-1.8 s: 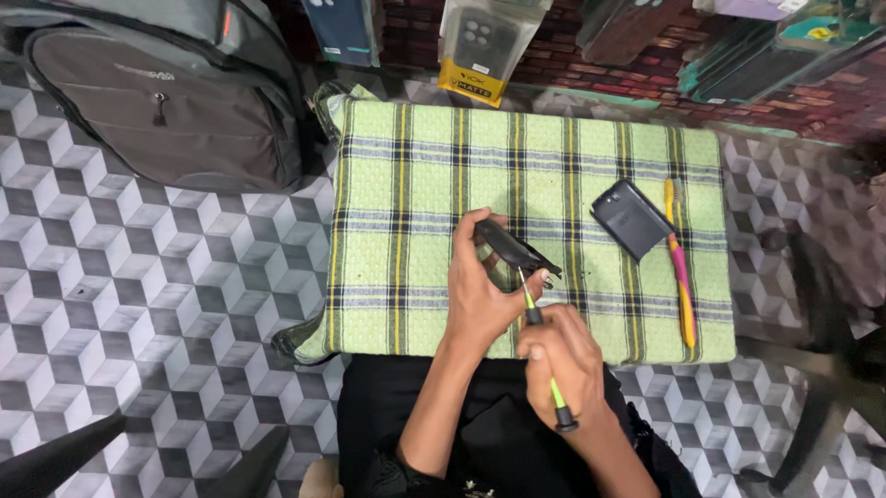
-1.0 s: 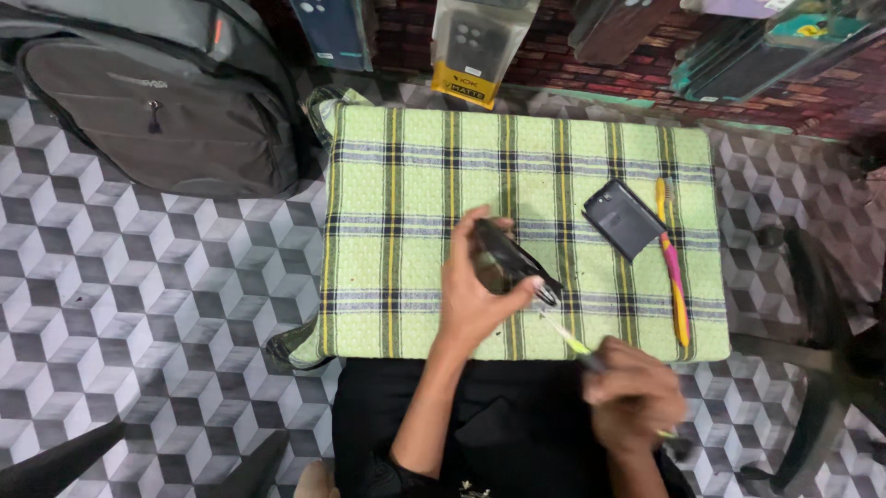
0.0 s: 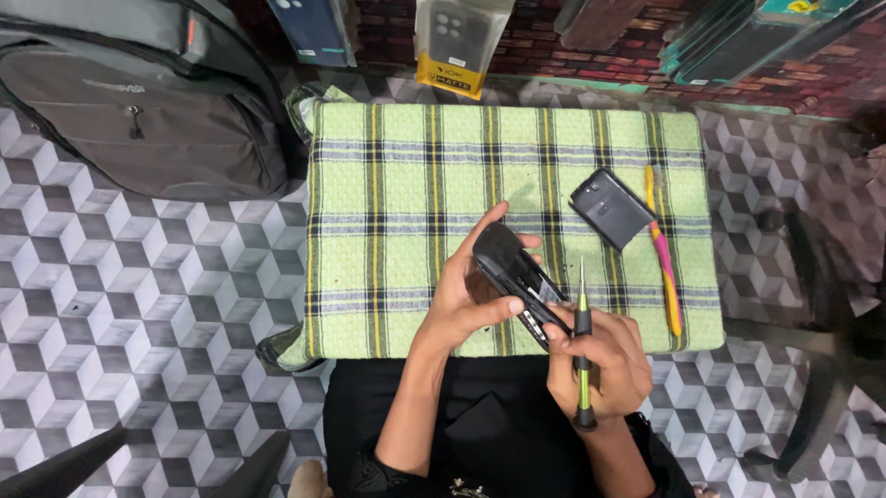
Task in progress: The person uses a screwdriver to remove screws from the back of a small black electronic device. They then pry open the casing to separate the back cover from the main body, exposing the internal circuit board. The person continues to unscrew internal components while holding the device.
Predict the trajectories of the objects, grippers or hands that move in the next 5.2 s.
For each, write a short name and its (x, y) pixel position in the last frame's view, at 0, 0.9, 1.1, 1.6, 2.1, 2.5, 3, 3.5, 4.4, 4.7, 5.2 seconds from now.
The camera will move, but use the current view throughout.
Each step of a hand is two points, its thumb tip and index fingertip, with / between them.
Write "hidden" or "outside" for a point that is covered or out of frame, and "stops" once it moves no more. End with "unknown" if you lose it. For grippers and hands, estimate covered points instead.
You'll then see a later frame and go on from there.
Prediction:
small black mobile phone: (519, 282) (483, 341) (488, 344) (483, 344) (495, 359) (506, 360) (516, 348) (522, 348) (528, 307) (530, 305) (527, 300)
green and black screwdriver: (583, 343) (562, 410) (571, 410) (567, 409) (577, 436) (596, 433) (611, 409) (611, 410) (663, 377) (669, 400) (646, 424)
left hand: (520, 305)/(505, 207) (442, 356)/(509, 240) (450, 358)/(513, 243) (443, 358)/(509, 243) (449, 367)/(531, 262) (457, 361)/(543, 263) (464, 340)/(535, 263) (479, 335)/(551, 271) (516, 354)/(560, 270) (528, 347)/(553, 260) (534, 341)/(539, 256)
right hand: (548, 320)/(572, 339) (501, 421)/(531, 415) (514, 427)/(545, 414) (510, 421)/(546, 419) (509, 448)/(550, 439) (520, 454)/(559, 442) (547, 443)/(589, 413) (537, 437)/(591, 416) (648, 392)/(623, 343) (650, 418)/(635, 371) (625, 441)/(628, 390)

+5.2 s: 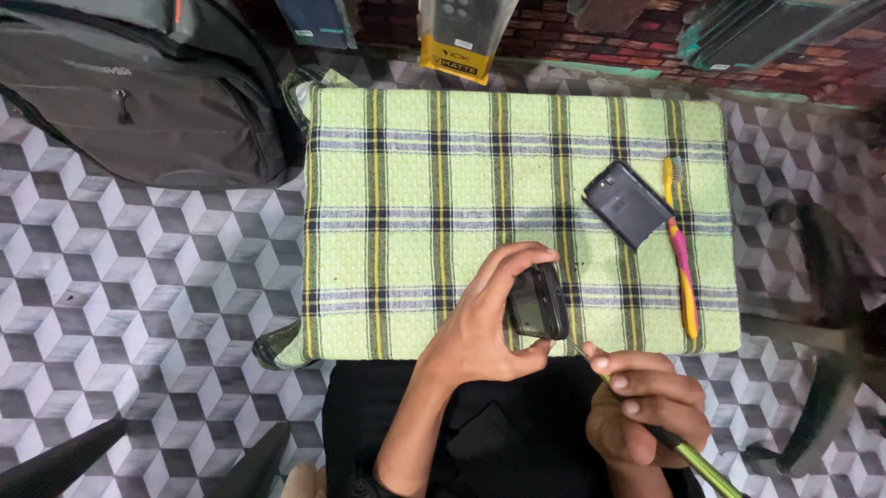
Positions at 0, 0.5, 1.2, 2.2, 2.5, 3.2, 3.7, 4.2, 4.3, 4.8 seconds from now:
small black mobile phone: (539, 300) (537, 293) (512, 286) (529, 316) (532, 338) (520, 340) (512, 325) (497, 317) (496, 317) (494, 324)
green and black screwdriver: (664, 436) (639, 442) (610, 391) (698, 398) (688, 377) (674, 387) (606, 353) (572, 354) (565, 363) (563, 368)
left hand: (545, 343)/(554, 254) (549, 336)/(542, 247) (549, 308)/(500, 236) (540, 343)/(539, 274) (529, 358)/(566, 311) (541, 355)/(562, 324) (422, 259)/(497, 259) (407, 248)/(486, 253) (407, 247)/(483, 256) (415, 244)/(491, 261)
right hand: (642, 454)/(644, 397) (595, 444)/(613, 402) (581, 393)/(601, 372) (675, 401)/(730, 362) (635, 363)/(783, 343) (639, 371)/(793, 418) (581, 341)/(690, 358) (551, 346)/(566, 338) (538, 348)/(550, 333) (556, 349)/(529, 338)

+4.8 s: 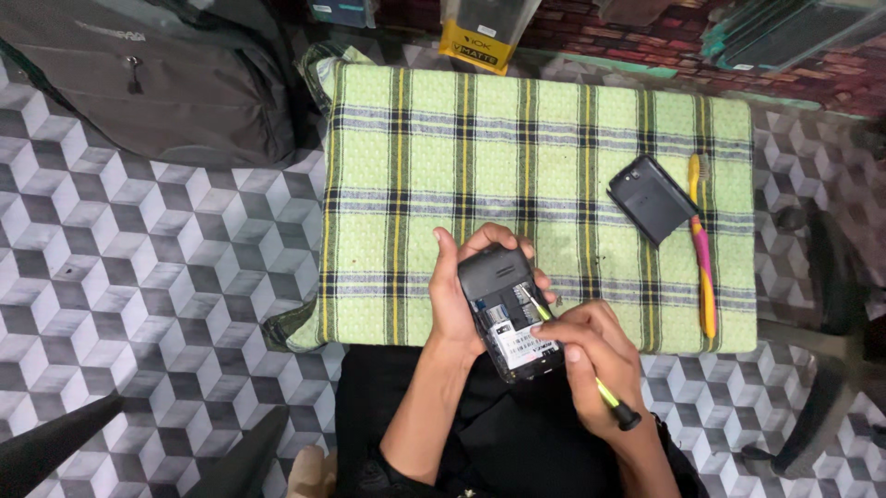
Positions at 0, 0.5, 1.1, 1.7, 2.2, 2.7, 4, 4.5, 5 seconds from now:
small black mobile phone: (509, 313) (513, 318) (491, 301) (512, 315) (509, 314) (542, 296) (565, 324) (556, 322) (562, 304)
green and black screwdriver: (579, 360) (586, 359) (568, 375) (561, 379) (569, 385) (633, 345) (675, 396) (637, 396) (630, 359)
left hand: (432, 228)/(509, 249) (436, 228)/(521, 253) (406, 217)/(494, 234) (434, 225)/(521, 248) (431, 222)/(519, 247) (556, 312)/(522, 207) (540, 368)/(555, 213) (543, 351)/(557, 222) (571, 349)/(567, 234)
right hand: (572, 340)/(544, 329) (579, 336)/(554, 336) (520, 422)/(529, 369) (509, 394)/(540, 384) (513, 388)/(542, 383) (576, 350)/(617, 344) (606, 390)/(649, 391) (571, 417)/(606, 391) (574, 356)/(606, 347)

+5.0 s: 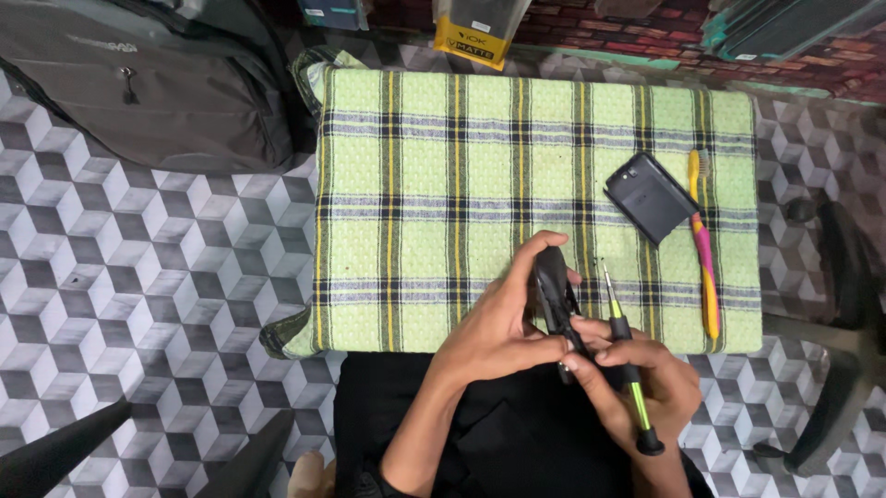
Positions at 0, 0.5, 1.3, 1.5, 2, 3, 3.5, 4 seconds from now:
small black mobile phone: (558, 304) (560, 309) (558, 307) (560, 307) (555, 310) (542, 304) (543, 309) (540, 323)
green and black screwdriver: (627, 360) (632, 364) (642, 324) (620, 301) (632, 330) (584, 387) (579, 381) (576, 410)
left hand: (567, 350)/(561, 234) (570, 350)/(568, 240) (561, 355)/(564, 245) (570, 353)/(568, 239) (581, 358)/(567, 251) (566, 348)/(546, 250) (558, 347)/(547, 256) (558, 354)/(545, 266)
right hand: (571, 357)/(602, 347) (572, 355)/(611, 356) (574, 340)/(617, 314) (565, 315)/(601, 284) (586, 321)/(617, 313) (582, 403)/(573, 391) (565, 403)/(571, 382) (588, 418)/(576, 409)

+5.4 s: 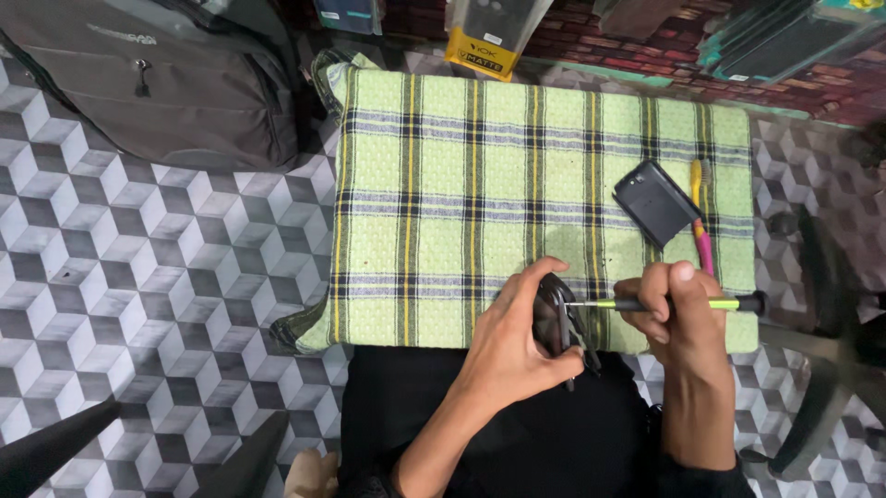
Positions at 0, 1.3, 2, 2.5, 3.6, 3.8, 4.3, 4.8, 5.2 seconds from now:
small black mobile phone: (558, 321) (563, 315) (561, 310) (566, 306) (562, 295) stops
green and black screwdriver: (662, 304) (606, 325) (607, 325) (606, 368) (662, 402) (609, 414) (610, 413) (613, 415) (610, 406)
left hand: (573, 356)/(557, 263) (591, 353)/(573, 254) (579, 356)/(567, 251) (575, 350)/(560, 247) (579, 334)/(557, 242) stops
right hand: (690, 262)/(665, 313) (576, 309)/(599, 314) (578, 305)/(602, 314) (567, 337)/(614, 361) (618, 400)/(647, 406) (620, 432)/(601, 427) (630, 422)/(597, 416) (644, 442)/(606, 430) (632, 429)/(600, 416)

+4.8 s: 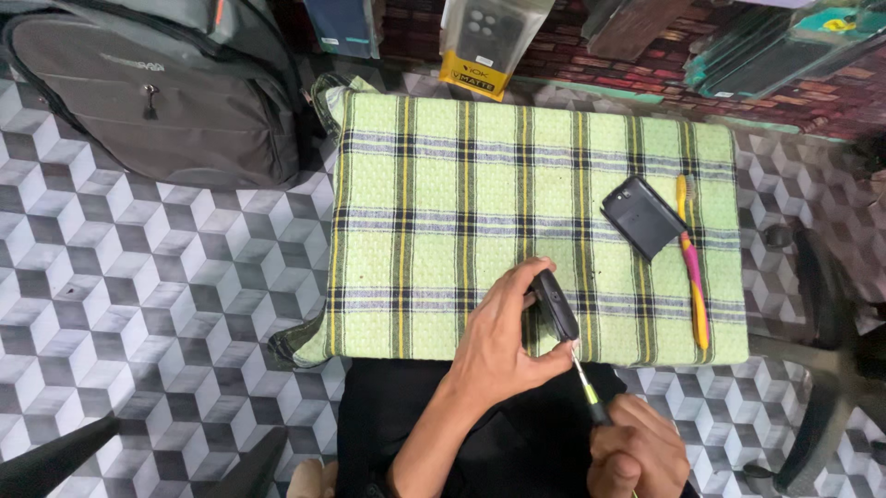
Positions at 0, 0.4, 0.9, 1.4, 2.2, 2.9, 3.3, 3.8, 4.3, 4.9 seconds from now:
small black mobile phone: (552, 307) (556, 310) (553, 310) (553, 308) (555, 308) (550, 303) (550, 306) (548, 309) (568, 319) (569, 320)
green and black screwdriver: (604, 426) (600, 417) (599, 418) (615, 407) (574, 419) (616, 411) (635, 398) (638, 400) (673, 409) (633, 440)
left hand: (571, 344)/(545, 261) (573, 347)/(547, 263) (571, 346)/(542, 262) (572, 346)/(537, 263) (584, 332)/(529, 275) (584, 323)/(519, 278) (583, 325)/(515, 277) (580, 329)/(516, 277) (592, 337)/(539, 284) (597, 346)/(542, 289)
right hand: (632, 452)/(598, 442) (620, 439)/(592, 428) (625, 440)/(593, 430) (644, 410)/(607, 408) (567, 392)/(561, 403) (586, 402)/(598, 411) (626, 390)/(624, 409) (624, 416)/(623, 412) (710, 401)/(650, 417) outside/(594, 458)

